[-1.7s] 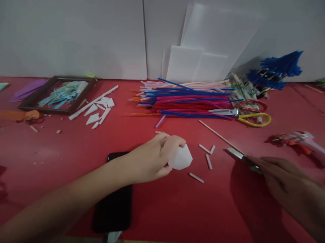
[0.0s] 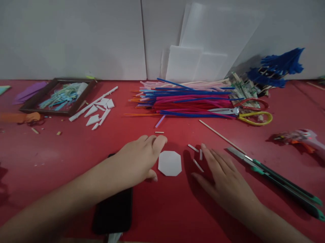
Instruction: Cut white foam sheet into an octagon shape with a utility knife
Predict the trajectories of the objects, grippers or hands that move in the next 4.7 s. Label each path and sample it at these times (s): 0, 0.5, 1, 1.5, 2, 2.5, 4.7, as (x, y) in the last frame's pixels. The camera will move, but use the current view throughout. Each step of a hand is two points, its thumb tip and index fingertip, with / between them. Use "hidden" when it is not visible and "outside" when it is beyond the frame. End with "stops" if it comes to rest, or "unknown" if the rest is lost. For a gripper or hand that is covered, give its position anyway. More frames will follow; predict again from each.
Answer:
green and black utility knife: (274, 179) (274, 179) (274, 179) (274, 179) (274, 179) hidden (242, 186)
small white foam strip: (193, 148) (192, 147) (193, 150) (194, 154) (192, 155) (192, 155) hidden
small white foam strip: (201, 155) hidden hidden hidden (175, 152) (160, 144) hidden
small white foam strip: (198, 165) hidden hidden hidden hidden (160, 144) hidden
left hand: (151, 175)/(162, 148) (151, 158)/(153, 140) (159, 156)/(156, 142) (173, 140)/(166, 143) (164, 131)/(176, 144) (159, 132)/(164, 134) (170, 186)/(179, 165)
right hand: (194, 173)/(199, 146) (197, 151)/(195, 149) (204, 154)/(196, 154) (206, 153)/(200, 156) (182, 154)/(173, 154) (196, 150)/(189, 149) (231, 177)/(221, 174)

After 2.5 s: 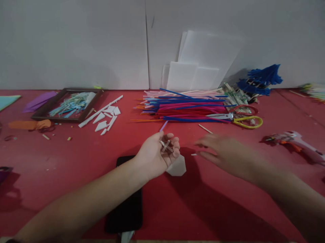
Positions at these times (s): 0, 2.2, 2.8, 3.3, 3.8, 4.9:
white foam octagon: (176, 165) (177, 162) (183, 172) stops
green and black utility knife: hidden (242, 181) (213, 183) (216, 186) (217, 188) (214, 188)
left hand: (165, 135)/(170, 136) (176, 186)/(184, 166) (189, 198)/(190, 182) (187, 185)/(191, 173) stops
right hand: (198, 150)/(192, 150) (232, 175)/(223, 173) (208, 178)/(191, 161) (212, 183)/(189, 167) (213, 184)/(192, 169) (212, 184)/(191, 170)

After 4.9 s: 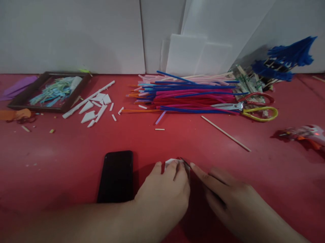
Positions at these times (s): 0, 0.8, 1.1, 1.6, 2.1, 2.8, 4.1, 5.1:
green and black utility knife: (213, 193) (227, 207) (234, 205) (229, 193) (219, 191) (214, 195) (214, 204) (237, 188)
left hand: (182, 185)/(188, 172) (181, 183)/(188, 170) (176, 184)/(177, 171) (169, 184)/(178, 167) (178, 182)/(185, 170) (180, 182)/(186, 171) (178, 180)/(186, 172) (164, 183)/(169, 160)
right hand: (211, 185)/(188, 168) (223, 204)/(199, 181) (225, 197)/(206, 171) (221, 181)/(203, 163) (213, 182)/(194, 162) (210, 186)/(188, 165) (213, 197)/(189, 171) (228, 175)/(213, 153)

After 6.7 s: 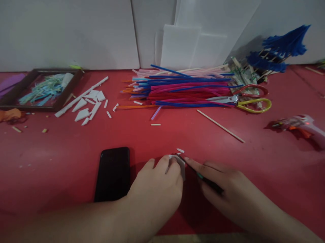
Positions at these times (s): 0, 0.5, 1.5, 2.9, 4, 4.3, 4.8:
white foam octagon: (173, 167) (172, 167) (173, 167) (172, 167) (167, 164) (168, 163) (171, 165)
green and black utility knife: (212, 185) (212, 183) (209, 188) (220, 198) (215, 187) (212, 188) (211, 189)
tiny white foam offcut: hidden hidden hidden (188, 164) (185, 159) (185, 157) (187, 153)
left hand: (171, 175)/(180, 165) (170, 175)/(180, 165) (173, 175)/(181, 167) (168, 174)/(180, 164) (156, 173)/(165, 146) (156, 172)/(167, 162) (172, 183)/(177, 164)
right hand: (204, 178)/(182, 160) (206, 177)/(183, 160) (204, 180)/(182, 162) (216, 191)/(194, 167) (208, 176)/(190, 155) (206, 178)/(187, 159) (204, 179)/(185, 163)

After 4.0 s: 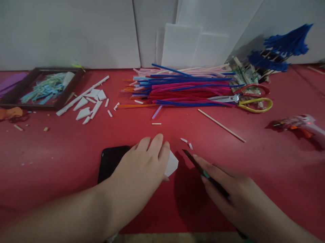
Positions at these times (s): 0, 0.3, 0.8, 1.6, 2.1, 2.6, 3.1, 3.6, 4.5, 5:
white foam octagon: (168, 163) (168, 162) (172, 164) (171, 164) (172, 165) (171, 164) (171, 164) (172, 165) (170, 176) (170, 176)
green and black utility knife: (216, 186) (213, 186) (212, 187) (211, 186) (211, 187) (206, 187) (204, 192) (223, 205) (239, 162) (238, 162)
tiny white foam offcut: hidden hidden hidden hidden hidden hidden hidden (182, 157) (184, 148) (184, 144)
left hand: (157, 172)/(165, 145) (156, 170)/(168, 161) (173, 181)/(178, 163) (177, 177)/(182, 166) (176, 175)/(182, 167) (172, 172)/(182, 164) (176, 172)/(181, 164) (173, 173)/(180, 164) (187, 152)/(188, 152) (185, 146)/(182, 144)
right hand: (208, 175)/(190, 154) (207, 176)/(188, 158) (205, 178)/(185, 162) (205, 176)/(184, 160) (204, 177)/(184, 161) (203, 177)/(183, 160) (205, 178)/(183, 158) (218, 199)/(198, 172) (217, 143)/(207, 135) (216, 143)/(204, 136)

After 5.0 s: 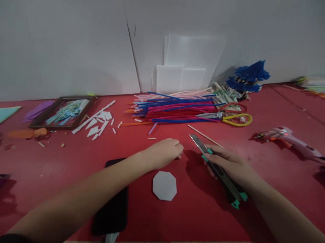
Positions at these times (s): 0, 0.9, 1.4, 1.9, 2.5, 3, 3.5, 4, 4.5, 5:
white foam octagon: (165, 186) (165, 186) (165, 186) (165, 186) (165, 186) (165, 186) (172, 175) (174, 175) (173, 175) (169, 134)
green and black utility knife: (220, 171) (220, 171) (227, 172) (247, 155) (250, 154) stops
long thin wooden stick: (208, 138) (208, 138) (208, 138) (208, 138) (209, 140) (200, 142) (184, 147) (187, 146) (189, 147) (183, 144)
left hand: (179, 159)/(177, 157) (173, 153)/(176, 154) (152, 143)/(154, 143) (121, 141)/(121, 134) (128, 135)/(126, 129) (159, 177)/(156, 159) (168, 192)/(167, 166) (170, 189)/(168, 170) (169, 188)/(168, 169) (165, 145)/(169, 122)
right hand: (202, 155)/(195, 149) (202, 153)/(196, 150) (211, 151)/(204, 147) (238, 145)/(226, 142) (206, 136)/(206, 138) (204, 145)/(203, 146) (181, 158)/(182, 158) (176, 156)/(176, 158) (179, 157)/(178, 156) (182, 142)/(183, 129)

